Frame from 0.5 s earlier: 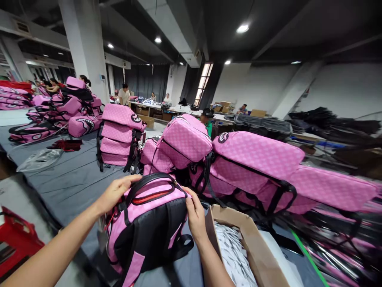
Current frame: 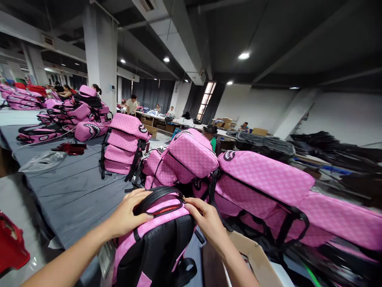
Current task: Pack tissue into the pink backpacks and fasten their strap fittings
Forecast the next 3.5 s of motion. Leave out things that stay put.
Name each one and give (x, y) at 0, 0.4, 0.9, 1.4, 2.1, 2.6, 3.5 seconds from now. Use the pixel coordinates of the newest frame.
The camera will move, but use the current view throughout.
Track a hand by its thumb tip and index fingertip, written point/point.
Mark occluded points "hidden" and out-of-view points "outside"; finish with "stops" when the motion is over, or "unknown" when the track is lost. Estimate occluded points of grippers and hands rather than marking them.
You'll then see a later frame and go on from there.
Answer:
pink shark-mouth backpack: (154, 239) (152, 236) (149, 244) (147, 248) (134, 236) (132, 228) (144, 208)
left hand: (152, 215)/(155, 195) (151, 214)/(156, 200) (152, 212)/(153, 201) (155, 214)/(154, 207) (141, 227)/(138, 222) (143, 220)/(137, 219) (149, 188)/(144, 191)
right hand: (187, 203)/(182, 202) (188, 199)/(186, 204) (192, 209)/(193, 217) (170, 225)/(175, 239) (155, 235)/(161, 248) (147, 228)/(149, 239) (176, 265)/(177, 254)

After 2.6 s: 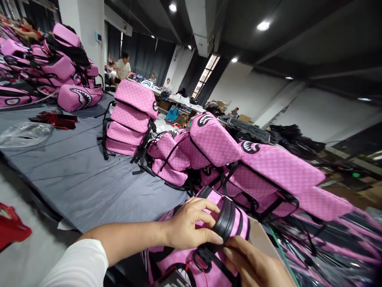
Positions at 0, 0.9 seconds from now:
pink shark-mouth backpack: (200, 243) (203, 215)
left hand: (227, 242)/(208, 235) (206, 192)/(196, 195)
right hand: (220, 244)/(220, 252) (227, 262)/(221, 247)

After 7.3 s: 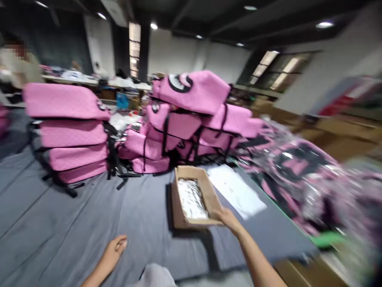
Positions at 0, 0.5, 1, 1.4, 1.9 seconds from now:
cardboard box of white packets: (194, 198) (163, 206) (142, 218) (156, 213) (172, 203)
stack of white paper sheets: (237, 191) (237, 191) (245, 193) (244, 205) (249, 220)
left hand: (132, 241)/(132, 237) (176, 198)/(166, 191) (191, 197)/(185, 198) (187, 204)/(179, 203) (214, 197)/(202, 195)
right hand: (208, 200)/(209, 201) (227, 214)/(225, 209) (253, 214)/(245, 206) (250, 227)/(240, 220) (245, 228)/(243, 227)

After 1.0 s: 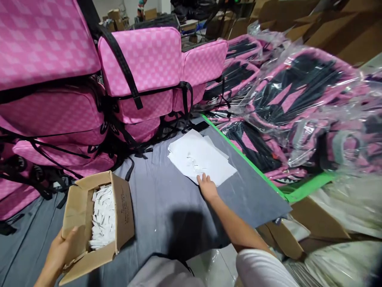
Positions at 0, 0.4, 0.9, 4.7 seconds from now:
cardboard box of white packets: (98, 223) (113, 213) (133, 195) hidden
stack of white paper sheets: (200, 159) (197, 176) (197, 196) hidden
left hand: (108, 207)/(109, 206) (96, 222)/(94, 219) (120, 206)/(118, 201) outside
right hand: (204, 184)/(198, 176) (196, 203)/(190, 196) (186, 210)/(186, 207) outside

